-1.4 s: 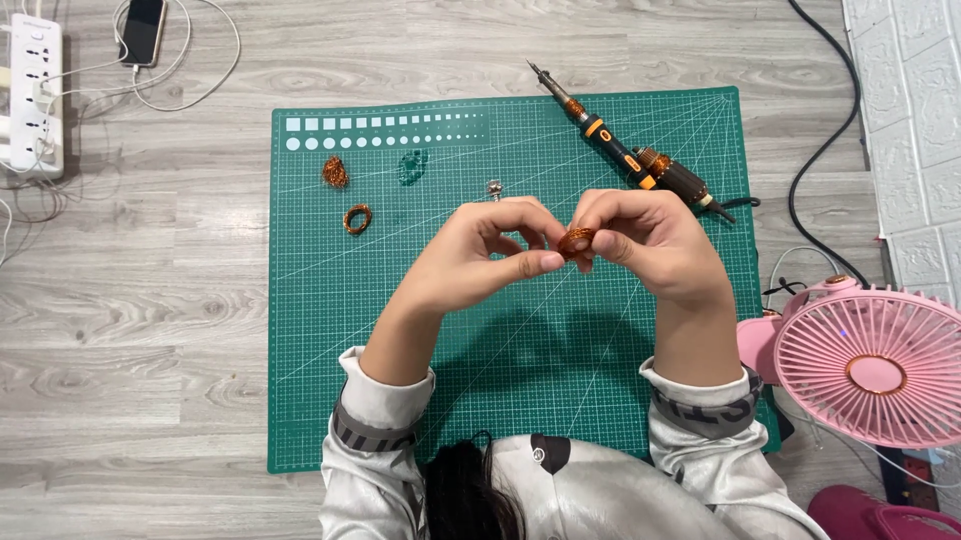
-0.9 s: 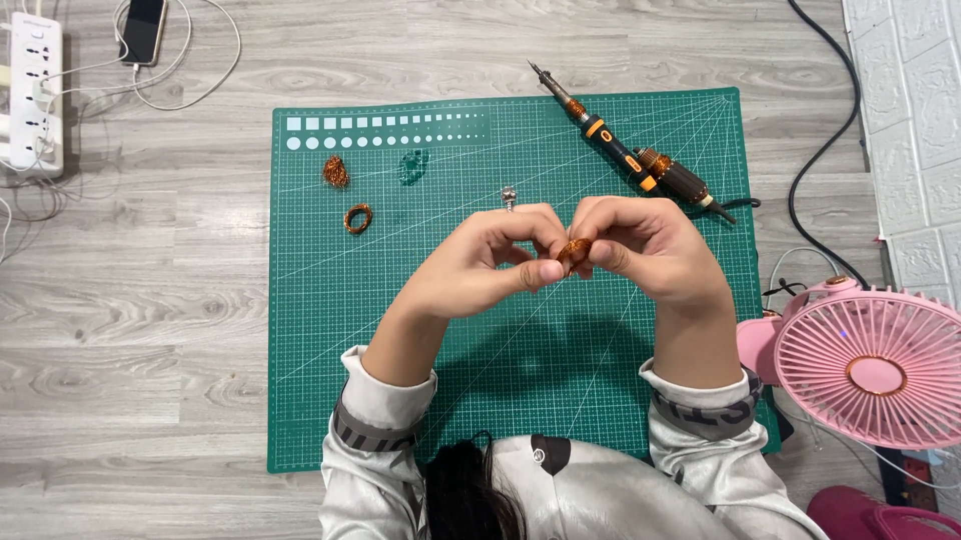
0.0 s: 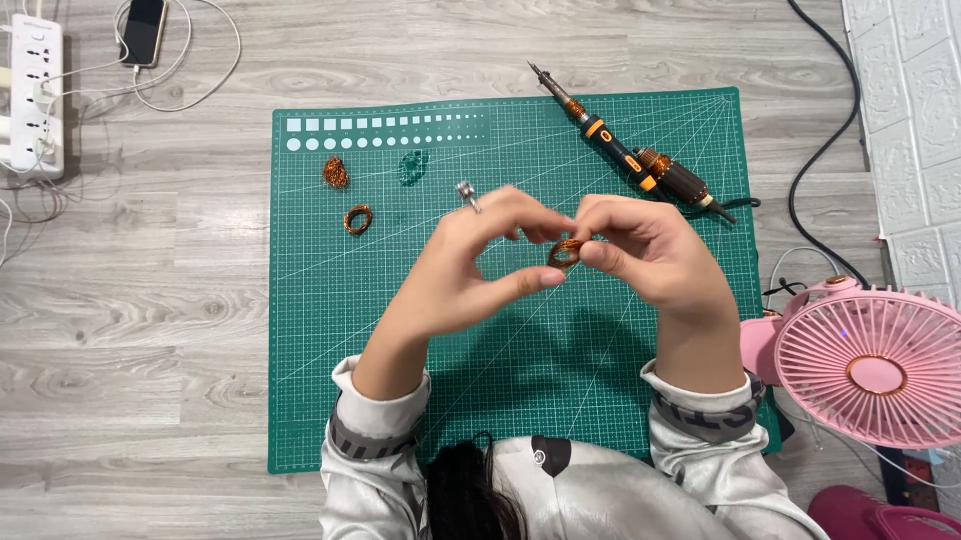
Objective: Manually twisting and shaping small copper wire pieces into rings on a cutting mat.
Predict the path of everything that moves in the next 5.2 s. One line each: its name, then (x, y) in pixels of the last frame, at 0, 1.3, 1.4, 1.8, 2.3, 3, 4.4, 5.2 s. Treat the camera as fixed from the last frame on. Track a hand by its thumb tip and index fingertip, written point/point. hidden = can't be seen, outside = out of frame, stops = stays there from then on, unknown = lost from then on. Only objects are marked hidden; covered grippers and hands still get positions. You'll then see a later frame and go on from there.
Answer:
copper wire ring: (565, 252) (564, 237) (559, 235) (542, 217) (545, 217) (545, 204) (552, 197) (565, 202)
left hand: (566, 278)/(569, 228) (540, 228)/(559, 229) (541, 228)/(556, 232) (538, 206)/(542, 203) (539, 211)/(546, 187) (539, 198)/(545, 180) (537, 194)/(544, 189) (570, 203)/(561, 205)
right hand: (575, 248)/(572, 260) (562, 240)/(556, 249) (560, 239)/(554, 245) (560, 233)/(562, 230) (546, 252)/(549, 226) (541, 218)/(550, 215) (556, 189)/(553, 170) (578, 183)/(557, 170)

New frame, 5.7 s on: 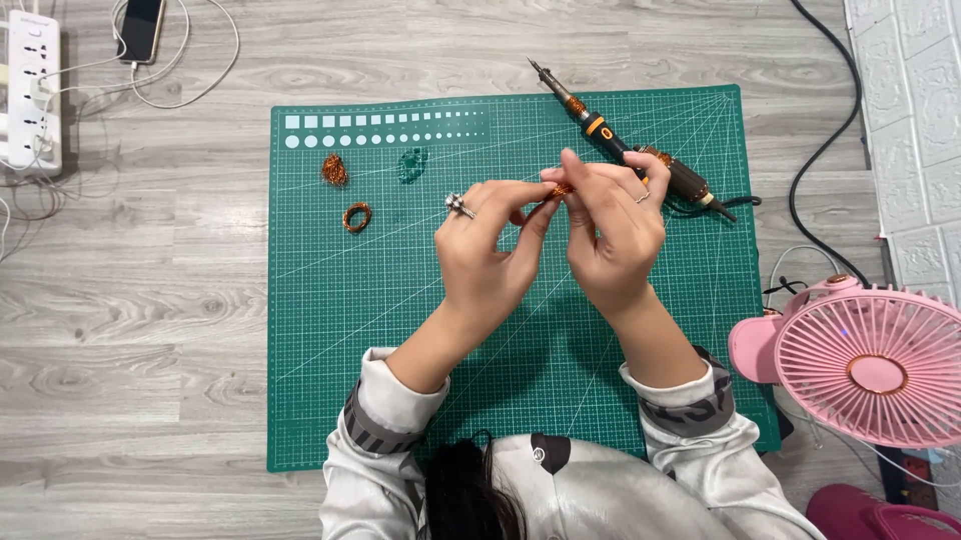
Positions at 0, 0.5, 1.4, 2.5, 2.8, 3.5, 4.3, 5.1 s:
copper wire ring: (559, 192) (557, 187) (559, 209) (556, 207) (557, 213) (561, 217) (564, 213) (554, 208)
left hand: (554, 195)/(555, 187) (556, 191)/(550, 180) (551, 203)/(550, 208) (562, 214)/(551, 218) (568, 229)/(554, 221) (568, 230)/(557, 226) (567, 228)/(560, 224) (553, 223)/(554, 225)
right hand: (566, 179)/(555, 151) (569, 177)/(557, 143) (562, 190)/(546, 148) (555, 177)/(528, 154) (555, 186)/(528, 157) (562, 187)/(531, 170) (569, 186)/(531, 168) (573, 200)/(563, 182)

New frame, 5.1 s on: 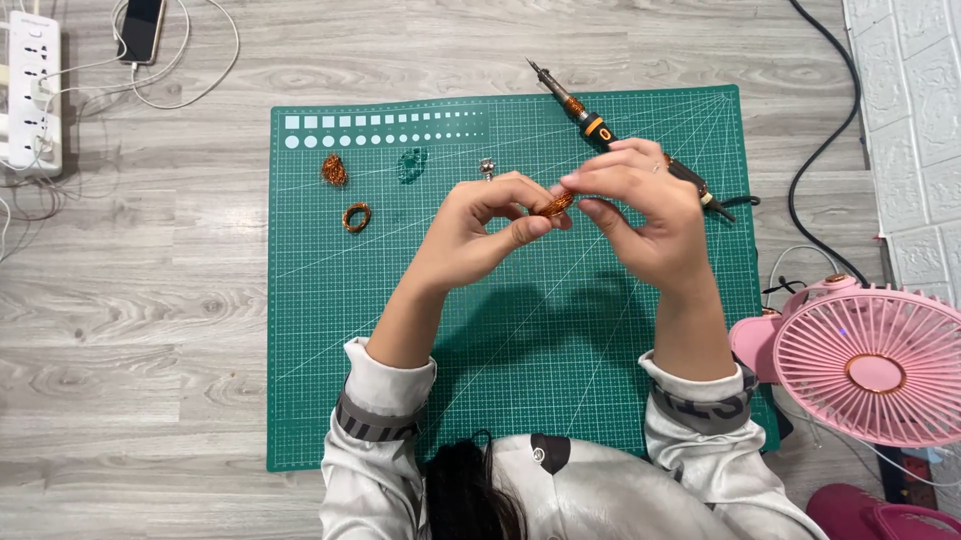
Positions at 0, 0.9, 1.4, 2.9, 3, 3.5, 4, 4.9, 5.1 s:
copper wire ring: (556, 206) (550, 232) (546, 249) (502, 299) (491, 304) (512, 313) (523, 336) (503, 271) (510, 271)
motor armature with copper windings: (680, 177) (680, 177) (669, 173) (639, 200) (605, 222) (635, 183) (616, 203) stops
left hand: (554, 220)/(555, 223) (542, 244)/(540, 262) (537, 266)/(534, 279) (495, 312)/(503, 327) (481, 320)/(494, 334) (499, 328)/(503, 344) (509, 350)/(512, 365) (493, 270)/(502, 283) (504, 278)/(510, 288)
right hand: (574, 197)/(564, 180) (617, 187)/(621, 172) (642, 220)/(649, 192) (621, 210)/(646, 191) (598, 235)/(616, 208) (625, 194)/(650, 175) (511, 325)/(534, 331) (565, 314)/(538, 326) (553, 337)/(532, 342)

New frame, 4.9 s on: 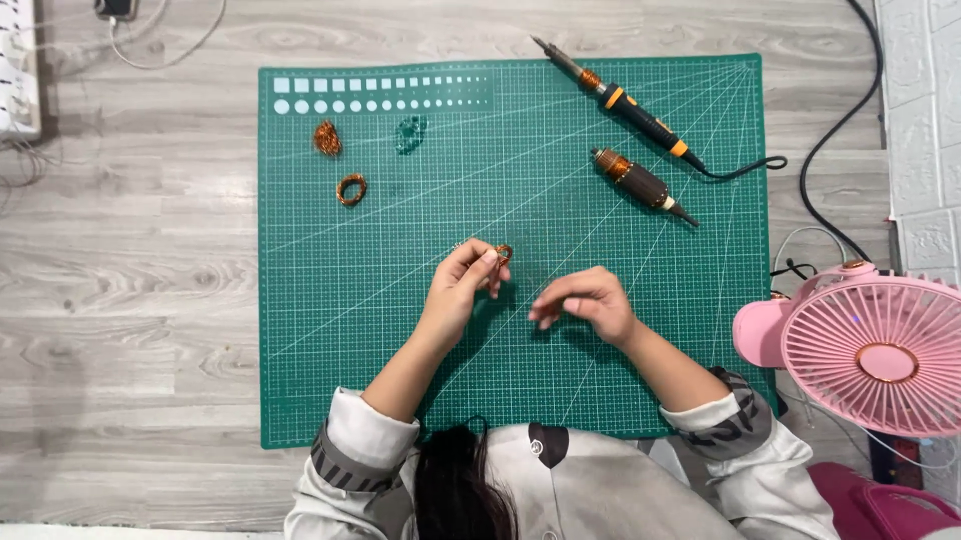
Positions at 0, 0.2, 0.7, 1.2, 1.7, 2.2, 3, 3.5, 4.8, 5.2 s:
copper wire ring: (502, 253) (509, 254) (528, 277) (535, 282) (536, 287) (534, 295) (530, 291) (528, 291) (539, 310) (535, 315)
left hand: (491, 253)/(500, 266) (502, 260)/(509, 272) (519, 275)/(523, 292) (527, 279)/(533, 290) (531, 295)/(529, 282) (523, 303)/(525, 294) (524, 294)/(522, 288) (524, 288)/(523, 285) (536, 316)/(535, 299) (530, 319)/(524, 313)
right hand: (566, 300)/(537, 312) (553, 324)/(531, 328) (541, 276)/(533, 282) (549, 277)/(538, 278) (549, 284)/(541, 286) (542, 294)/(536, 297) (542, 285)/(535, 284) (547, 293)/(533, 286) (541, 328)/(544, 328) (537, 327)/(537, 327)

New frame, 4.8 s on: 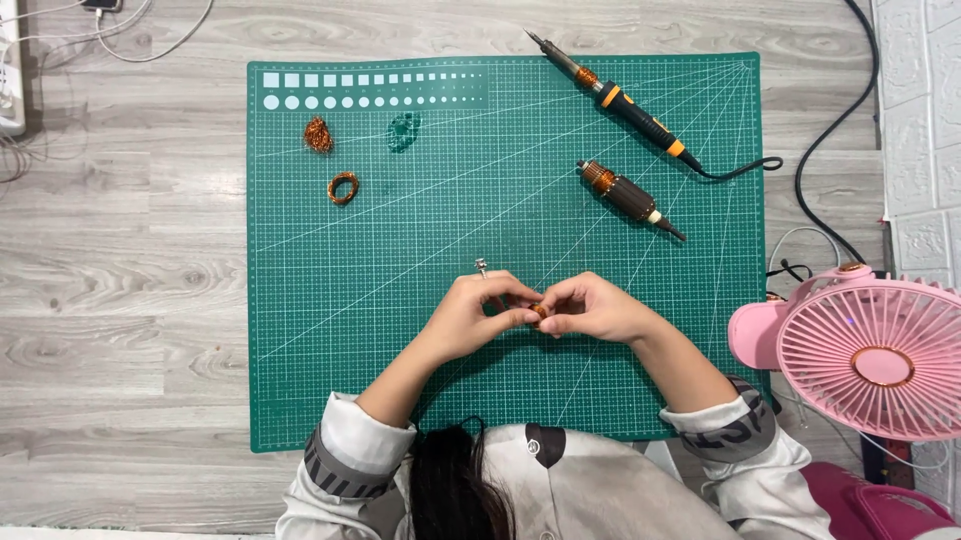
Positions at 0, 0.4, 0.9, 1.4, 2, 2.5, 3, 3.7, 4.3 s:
copper wire ring: (538, 310) (534, 315) (534, 311) (495, 266) (523, 284) (531, 285) (529, 287) (537, 298) (541, 304)
left hand: (535, 317)/(534, 300) (529, 320)/(522, 314) (530, 307)/(527, 315) (483, 253)/(491, 269) (519, 278)/(521, 289) (520, 280)/(526, 289) (518, 282)/(526, 293) (527, 288)/(534, 301) (541, 305)/(537, 277)
right hand: (540, 329)/(543, 329) (536, 328)/(536, 327) (539, 312)/(534, 312) (552, 283)/(541, 300) (569, 312)/(565, 292) (546, 286)/(524, 260) (547, 281)/(534, 275) (546, 307)/(543, 307) (550, 304)/(548, 310)

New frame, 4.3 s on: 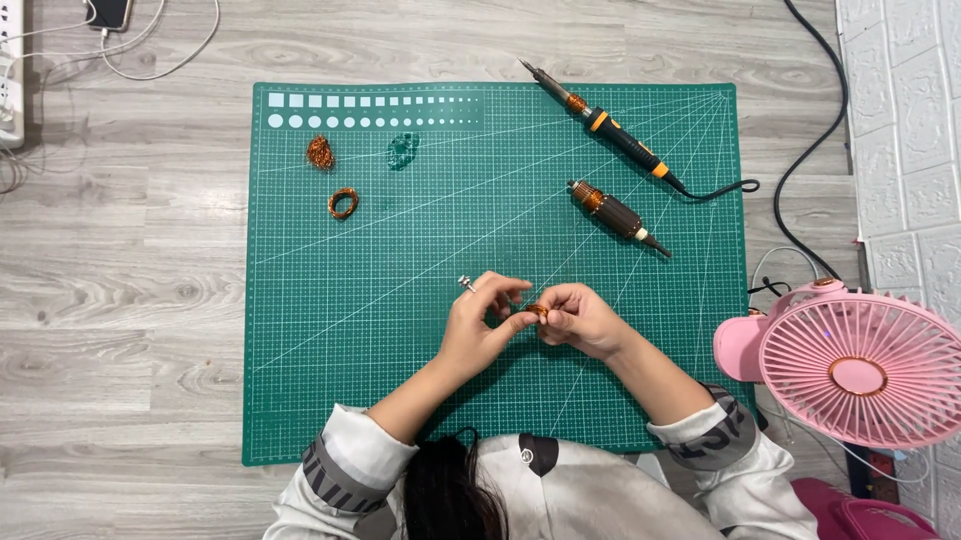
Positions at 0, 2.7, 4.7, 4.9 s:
copper wire ring: (536, 314) (522, 298) stops
left hand: (537, 314)/(533, 287) (521, 293)/(521, 295) stops
right hand: (544, 314)/(543, 321) outside (678, 498)/(679, 496) (669, 481)/(664, 477)

